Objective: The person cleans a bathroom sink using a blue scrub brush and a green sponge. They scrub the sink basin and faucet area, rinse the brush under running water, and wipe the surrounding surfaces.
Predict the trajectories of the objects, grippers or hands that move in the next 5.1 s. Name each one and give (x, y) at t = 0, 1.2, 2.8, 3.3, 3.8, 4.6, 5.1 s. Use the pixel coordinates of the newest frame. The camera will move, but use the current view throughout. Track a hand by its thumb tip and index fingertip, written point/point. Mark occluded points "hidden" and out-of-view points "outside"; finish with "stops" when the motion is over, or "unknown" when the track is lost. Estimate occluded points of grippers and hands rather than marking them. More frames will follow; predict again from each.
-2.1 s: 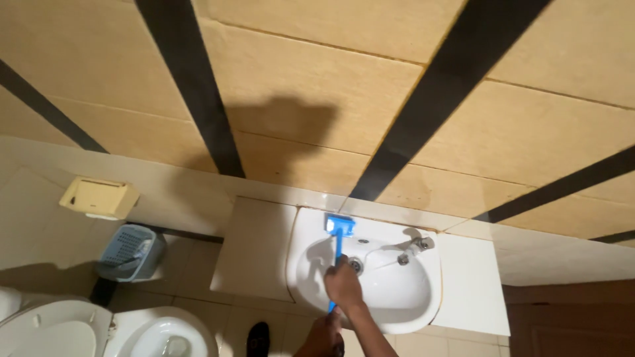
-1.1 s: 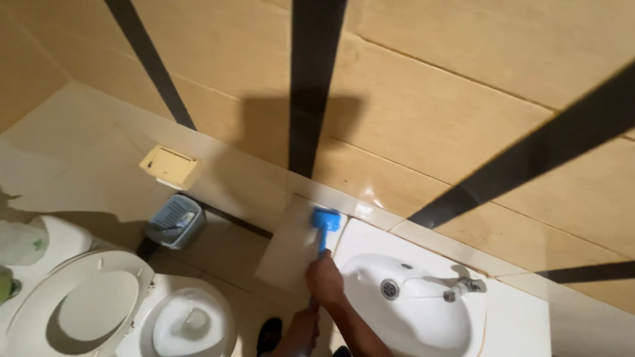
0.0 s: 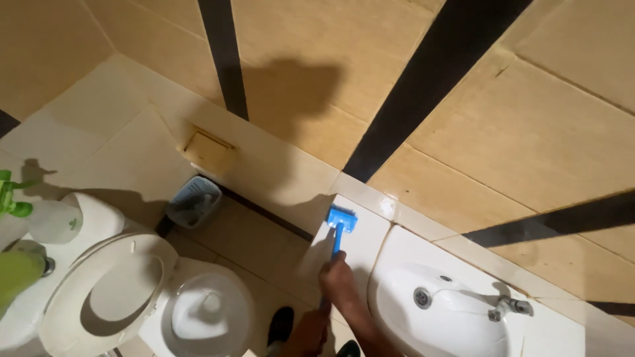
blue long-handled scrub brush: (336, 246) (349, 252) (338, 307) (340, 280) (313, 274) (293, 297) (349, 329)
right hand: (328, 262)/(337, 259) (336, 268)/(349, 266) (325, 337)/(328, 335) (329, 298)/(339, 292) (302, 289)/(316, 284) (274, 318)/(288, 314) (327, 339)/(337, 335)

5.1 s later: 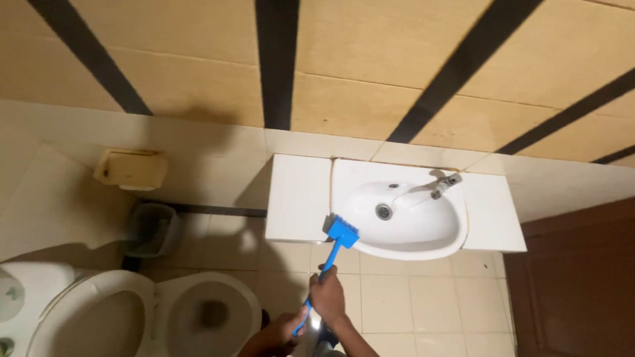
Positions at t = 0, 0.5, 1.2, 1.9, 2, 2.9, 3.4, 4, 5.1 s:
blue long-handled scrub brush: (330, 260) (375, 261) (382, 236) (394, 245) (399, 240) (385, 235) (367, 249) (377, 263) (379, 250)
left hand: (303, 306)/(299, 333) (352, 293)/(349, 321) (377, 248)/(379, 271) (392, 269)/(397, 284) (401, 260)/(403, 277) (377, 273)/(375, 286) (360, 282)/(364, 294) (360, 308)/(357, 317) (366, 289)/(368, 301)
right hand: (315, 275)/(323, 269) (360, 266)/(370, 269) (387, 245)/(380, 256) (382, 254)/(378, 257) (389, 245)/(383, 247) (376, 244)/(376, 254) (360, 255)/(357, 267) (366, 272)/(363, 285) (369, 258)/(367, 270)

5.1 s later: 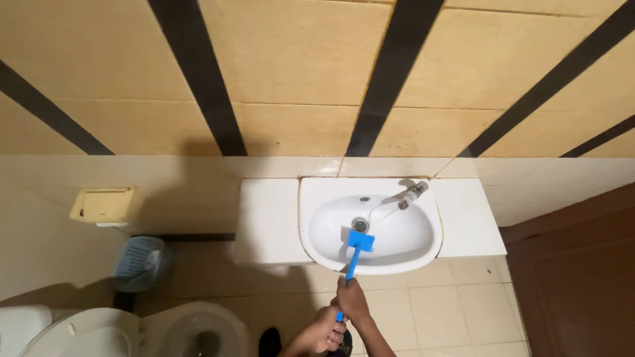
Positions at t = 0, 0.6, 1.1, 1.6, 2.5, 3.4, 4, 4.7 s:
blue long-handled scrub brush: (352, 267) (336, 256) (378, 271) (375, 286) (350, 303) (349, 311) (402, 306) (391, 299)
left hand: (341, 308)/(342, 320) (342, 298)/(344, 304) (368, 304)/(365, 324) (356, 331)/(354, 346) (330, 350)/outside outside (388, 346)/outside (371, 344)/(373, 354)
right hand: (341, 275)/(341, 289) (328, 276)/(329, 279) (366, 279)/(365, 294) (361, 295)/(359, 310) (335, 316)/(331, 331) (341, 336)/(340, 345) (392, 297)/(397, 299) (389, 281)/(386, 292)

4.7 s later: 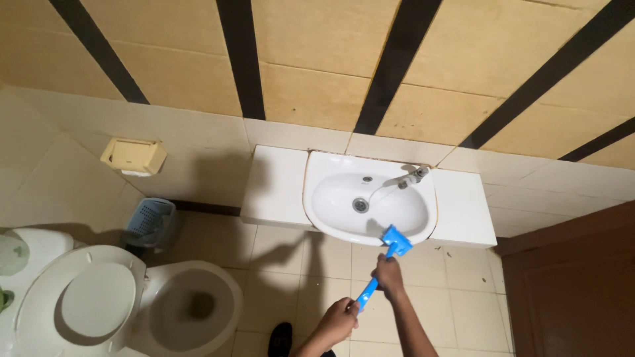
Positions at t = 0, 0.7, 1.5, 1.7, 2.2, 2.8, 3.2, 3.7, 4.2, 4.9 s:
blue long-handled scrub brush: (381, 268) (371, 268) (393, 261) (407, 252) (415, 244) (427, 235) (437, 232) (459, 218) (468, 210) (473, 207)
left hand: (358, 303)/(358, 314) (346, 304)/(342, 319) unknown
right hand: (382, 252)/(377, 264) (371, 256)/(366, 267) (390, 250)/(384, 261) (403, 242)/(397, 250) (410, 236)/(406, 246) (428, 227)/(419, 236) (440, 221)/(432, 227) (459, 207)/(450, 223) (467, 202)/(458, 213) (468, 202)/(461, 211)

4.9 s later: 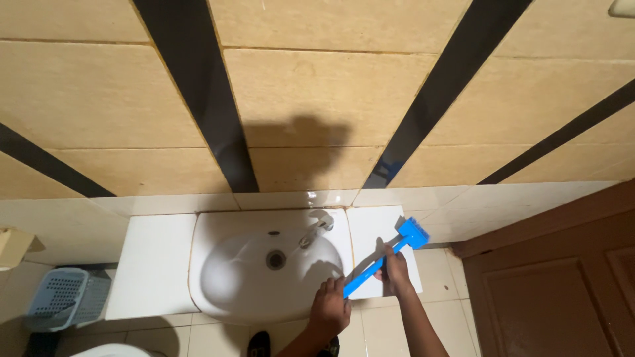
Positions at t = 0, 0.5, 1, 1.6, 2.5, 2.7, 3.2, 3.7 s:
blue long-handled scrub brush: (386, 258) (379, 263) (379, 263) (379, 263) (356, 249) (356, 250) (365, 260) (368, 269)
left hand: (349, 303)/(342, 278) (328, 259)/(326, 246) (317, 233)/(319, 233) (311, 247)/(314, 233) (351, 307)/(345, 303) (356, 299)/(355, 302) (357, 307)/(358, 322) (353, 314)/(352, 331)
right hand: (388, 244)/(382, 255) (366, 241)/(374, 227) (321, 230)/(320, 217) (321, 240)/(318, 224) (350, 245)/(361, 232) (353, 249)/(363, 234) (362, 258)/(374, 244) (363, 265)/(376, 254)

